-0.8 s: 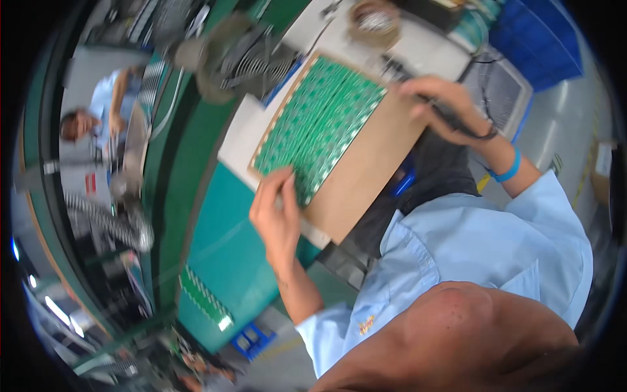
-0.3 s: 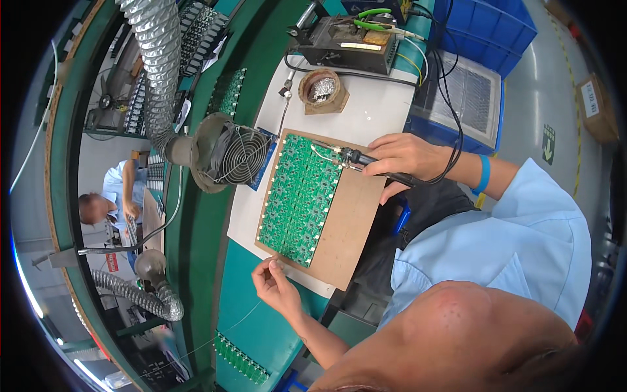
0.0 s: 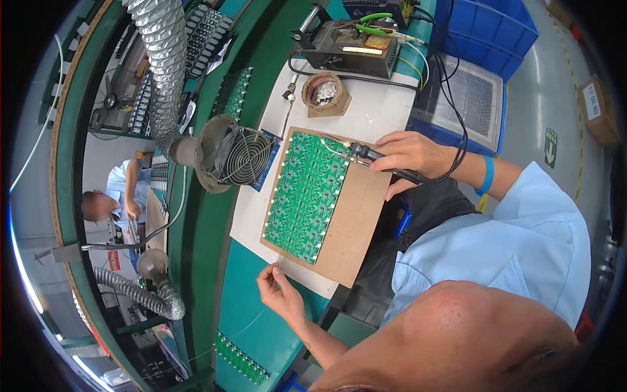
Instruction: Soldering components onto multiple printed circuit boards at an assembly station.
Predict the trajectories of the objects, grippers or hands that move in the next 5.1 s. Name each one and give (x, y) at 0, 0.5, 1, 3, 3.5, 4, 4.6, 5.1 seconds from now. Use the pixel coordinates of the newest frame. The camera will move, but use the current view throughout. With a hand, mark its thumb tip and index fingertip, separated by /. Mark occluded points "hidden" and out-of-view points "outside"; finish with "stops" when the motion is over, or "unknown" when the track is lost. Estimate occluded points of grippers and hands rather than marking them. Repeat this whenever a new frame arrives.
black soldering iron: (382, 160) (367, 170) (340, 222) (377, 229) (375, 229) (377, 224) (379, 217) (372, 91)
long thin solder wire: (240, 331) (226, 336) (244, 326) (222, 275) (222, 272) (223, 276) (216, 276) (210, 292)
left hand: (276, 269)/(276, 268) (279, 280)/(278, 277) (351, 247)/(348, 245) (316, 240)/(317, 237) (319, 237)/(320, 234) (323, 234)/(323, 231) stops
right hand: (387, 196)/(374, 168) (371, 206)/(357, 182) (354, 247)/(330, 231) (382, 239)/(366, 230) (382, 238)/(366, 231) unknown

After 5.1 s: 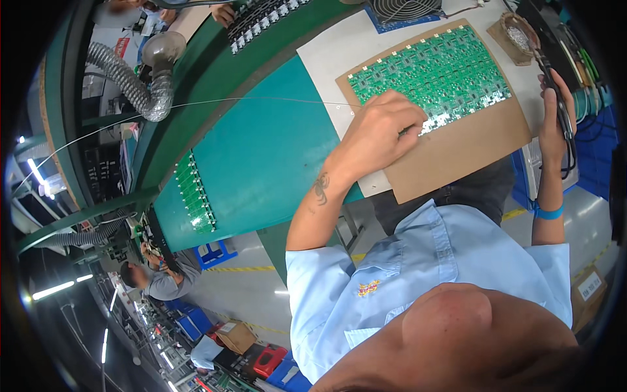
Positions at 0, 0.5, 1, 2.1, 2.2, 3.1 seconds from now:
long thin solder wire: (225, 99) (225, 96) (215, 108) (199, 127) (202, 130) (241, 133)
left hand: (414, 129)/(416, 128) (417, 129)/(419, 127) (409, 107)/(411, 104) (364, 106)/(365, 98) (355, 105)/(354, 97) (363, 116)/(368, 105)
right hand: (547, 88)/(548, 70) (544, 88)/(545, 70) (543, 89)/(545, 71) (555, 100)/(558, 81) (559, 104)/(562, 85) (562, 113)/(565, 94)

